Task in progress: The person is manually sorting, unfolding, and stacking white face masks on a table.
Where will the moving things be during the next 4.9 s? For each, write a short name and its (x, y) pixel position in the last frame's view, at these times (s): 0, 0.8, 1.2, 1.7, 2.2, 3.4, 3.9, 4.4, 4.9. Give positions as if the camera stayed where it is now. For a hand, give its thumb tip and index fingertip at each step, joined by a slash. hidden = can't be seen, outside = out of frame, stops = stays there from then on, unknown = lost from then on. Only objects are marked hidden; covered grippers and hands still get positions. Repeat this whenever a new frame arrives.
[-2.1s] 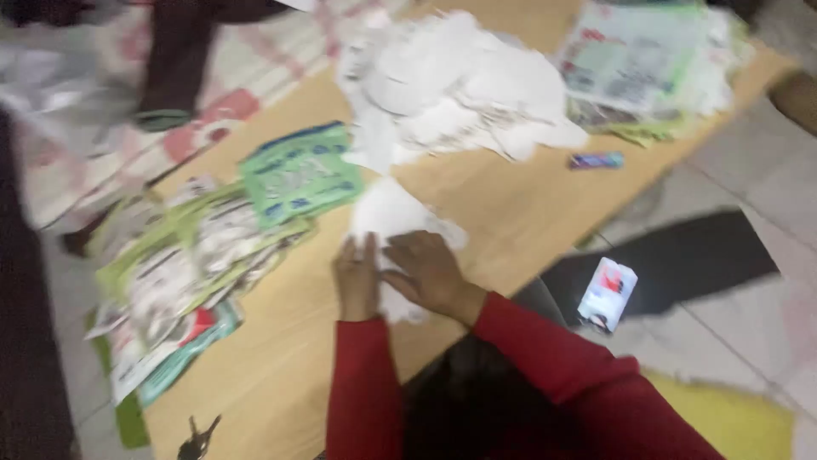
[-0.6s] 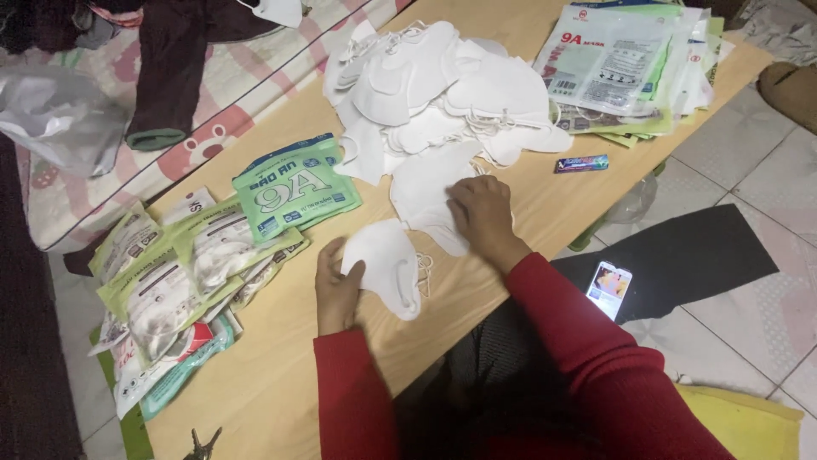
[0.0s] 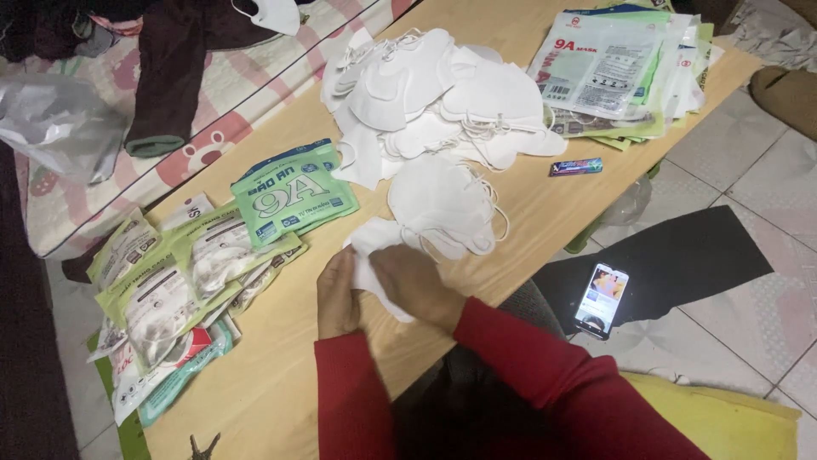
stack of white face masks: (375, 259) (384, 266) (377, 268) (383, 272) (384, 269) (376, 276) stops
white face mask: (437, 198) (411, 198) (385, 253) (384, 269) hidden hidden hidden hidden hidden
white face mask: hidden hidden (446, 194) (436, 195) (446, 202) (388, 245) (378, 270) hidden hidden
white face mask: hidden hidden hidden hidden hidden (442, 201) (442, 201) (441, 201) (381, 264)
left hand: (346, 254)/(352, 246) (340, 245)/(353, 247) (358, 260)/(337, 240) (356, 267)/(352, 254) (343, 246)/(358, 252) (313, 251)/(347, 254) (349, 268)/(333, 245) (348, 272)/(347, 256) (353, 268)/(349, 256)
right hand: (379, 267)/(371, 260) (417, 226)/(421, 225) (397, 269)/(394, 260) (453, 220)/(451, 213) (427, 238)/(426, 234) (394, 262)/(388, 259) (435, 253)/(433, 232) (453, 235)/(450, 228) (393, 277)/(391, 272)

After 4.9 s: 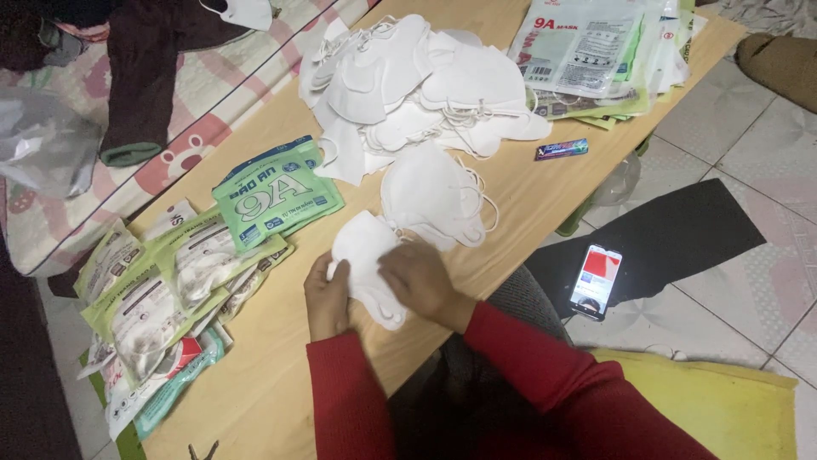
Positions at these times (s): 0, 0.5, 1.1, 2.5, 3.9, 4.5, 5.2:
stack of white face masks: (368, 268) (377, 267) (362, 262) (378, 271) (374, 266) (387, 262) (384, 261)
white face mask: (428, 190) (427, 189) (368, 249) hidden hidden hidden hidden
left hand: (341, 263)/(338, 252) (341, 267)/(342, 249) (338, 257)/(339, 249) (342, 261)/(346, 253) (344, 253)/(345, 247) (350, 252)/(342, 243) (357, 252)/(343, 235)
right hand: (382, 272)/(380, 266) (439, 218)/(433, 211) (377, 281)/(379, 282) (396, 233)/(385, 225) (388, 247)/(391, 247) (444, 208)/(445, 203) (416, 226)/(411, 215)

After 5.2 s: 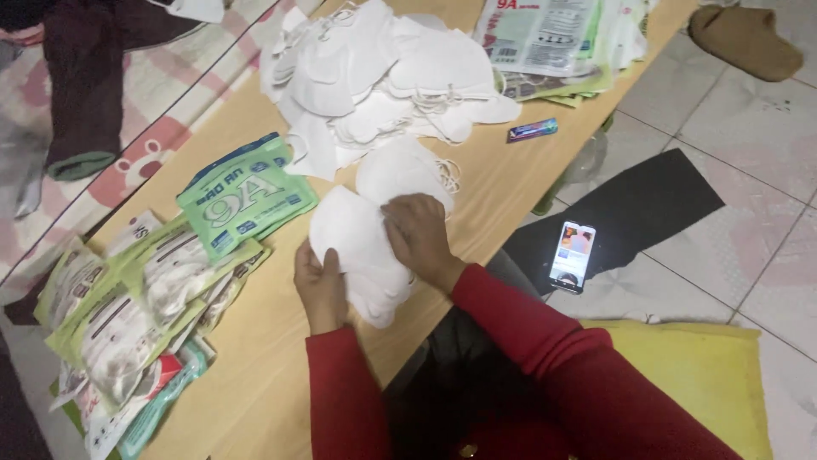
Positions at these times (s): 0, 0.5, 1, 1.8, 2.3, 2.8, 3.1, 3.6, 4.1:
stack of white face masks: (359, 258) (360, 248) (368, 251) (367, 249) (368, 252) (364, 248) (364, 245) (353, 243) (362, 242)
white face mask: hidden hidden hidden (402, 172) (366, 230) (363, 235) hidden hidden hidden
white face mask: hidden hidden hidden hidden (396, 169) (392, 173) (394, 170) (358, 223) (364, 228)
left hand: (330, 252)/(314, 235) (337, 255)/(337, 238) (342, 248)/(345, 239) (338, 251)/(341, 236) (328, 252)/(343, 240) (339, 251)/(337, 235) (340, 250)/(338, 236) (328, 246)/(337, 243) (338, 246)/(305, 230)
right hand: (387, 220)/(382, 209) (407, 196)/(403, 191) (419, 190)/(417, 187) (421, 202)/(415, 190) (388, 247)/(377, 237) (419, 200)/(412, 194) (420, 193)/(415, 189) (378, 250)/(381, 252) (410, 195)/(408, 181)

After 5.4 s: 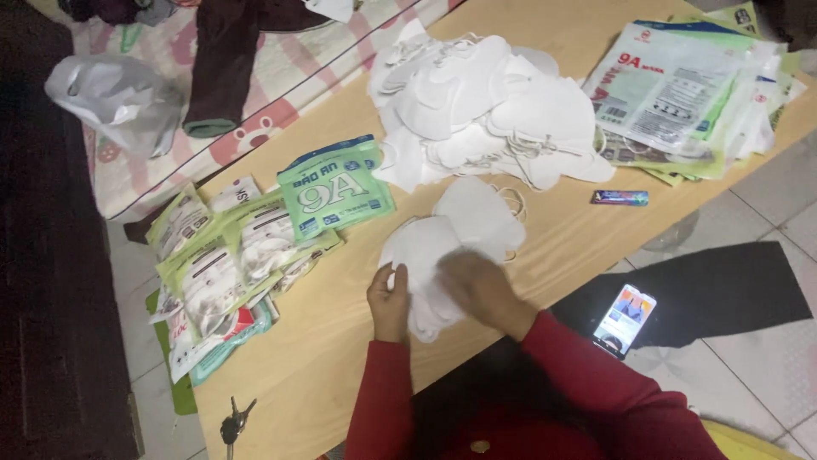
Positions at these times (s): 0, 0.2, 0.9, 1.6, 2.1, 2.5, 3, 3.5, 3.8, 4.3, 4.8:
stack of white face masks: (421, 275) (426, 274) (426, 280) (426, 277) (420, 278) (413, 287) (397, 289) (400, 285) (407, 290) (408, 286) (390, 291)
white face mask: (480, 215) (467, 211) (435, 251) (424, 268) hidden hidden hidden hidden hidden hidden hidden
white face mask: hidden hidden hidden (470, 212) (472, 215) (413, 269) (382, 288) hidden hidden hidden hidden
white face mask: hidden hidden hidden hidden hidden (452, 229) (457, 224) (464, 215) (419, 268) (453, 225) (389, 287)
left hand: (399, 267)/(401, 268) (394, 269)/(396, 265) (398, 270)/(401, 258) (396, 273)/(400, 276) (391, 274)/(394, 276) (385, 281)/(394, 270) (363, 293)/(332, 275) (368, 286)/(369, 271) (386, 278)/(402, 273) (368, 287)/(382, 279) (365, 297)/(323, 279)
right hand: (445, 278)/(441, 268) (481, 239)/(480, 211) (462, 255)/(466, 245) (485, 241)/(484, 233) (490, 233)/(494, 221) (445, 283)/(441, 270) (467, 230)/(490, 198) (489, 212)/(495, 190) (449, 252)/(447, 243) (483, 225)/(491, 227) (414, 288)/(423, 266)

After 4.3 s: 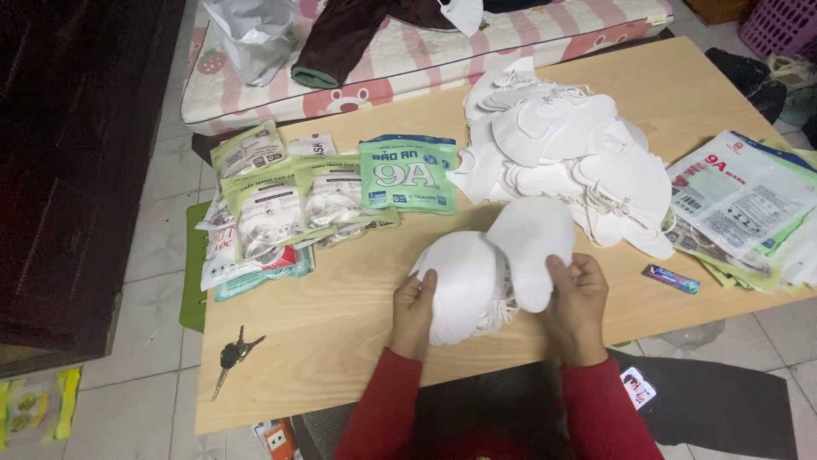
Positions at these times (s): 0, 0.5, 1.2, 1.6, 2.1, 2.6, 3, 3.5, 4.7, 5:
stack of white face masks: (462, 286) (451, 283) (459, 255) (459, 261) (457, 266) (450, 259) (444, 270) (444, 271) (448, 274) (449, 275)
white face mask: (531, 245) (458, 278) hidden hidden hidden hidden hidden hidden hidden hidden
white face mask: hidden hidden (533, 240) (535, 237) (533, 235) (452, 250) (445, 266) hidden hidden hidden
white face mask: hidden hidden hidden hidden hidden (527, 240) (525, 239) (507, 246) hidden hidden
left hand: (425, 273)/(438, 271) (430, 280)/(397, 249) (437, 246)/(440, 231) (442, 251)/(448, 237) (441, 249)/(445, 242) (435, 238)/(421, 236) (428, 252)/(416, 231) (426, 234)/(431, 240) (436, 238)/(434, 239) (428, 252)/(426, 230)
right hand: (557, 256)/(563, 261) (471, 289)/(486, 273) (509, 263)/(519, 244) (531, 255)/(539, 246) (549, 257)/(551, 254) (462, 263)/(462, 259) (530, 263)/(535, 255) (509, 271)/(506, 262) (456, 289)/(454, 281) (520, 267)/(528, 250)

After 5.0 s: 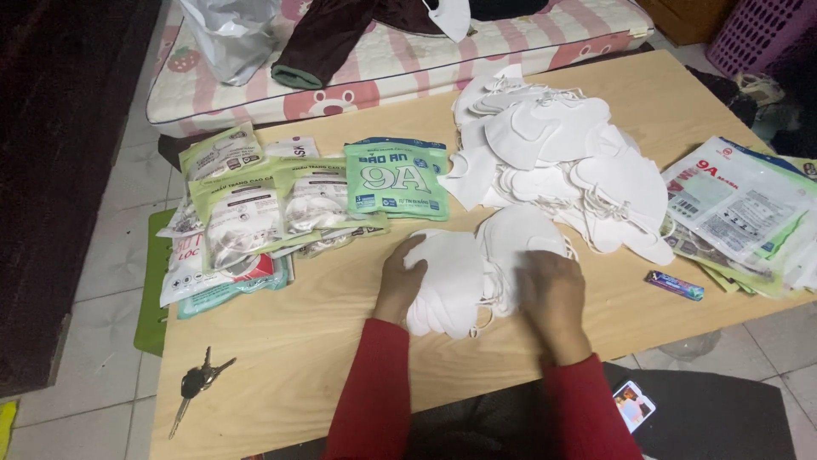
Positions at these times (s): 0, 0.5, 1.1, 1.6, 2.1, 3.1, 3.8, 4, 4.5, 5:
white face mask: (521, 243) (527, 241) (455, 272) hidden hidden hidden hidden hidden hidden hidden
white face mask: hidden hidden hidden hidden hidden hidden (517, 247) (516, 243) (490, 252) (450, 273)
left hand: (424, 257)/(421, 234) (424, 262)/(432, 250) (419, 256)/(422, 255) (414, 264)/(413, 266) (417, 264)/(414, 239) (421, 261)/(417, 247) (425, 256)/(417, 254) (422, 258)/(415, 254) (425, 257)/(426, 249) (418, 256)/(421, 260)
right hand: (520, 272)/(527, 255) (542, 265)/(543, 259) (486, 279)/(497, 255) (517, 260)/(535, 246) (531, 252)/(545, 235) (527, 267)/(525, 255) (472, 279)/(470, 262) (509, 278)/(514, 260) (492, 273)/(492, 258) (505, 282)/(512, 264)

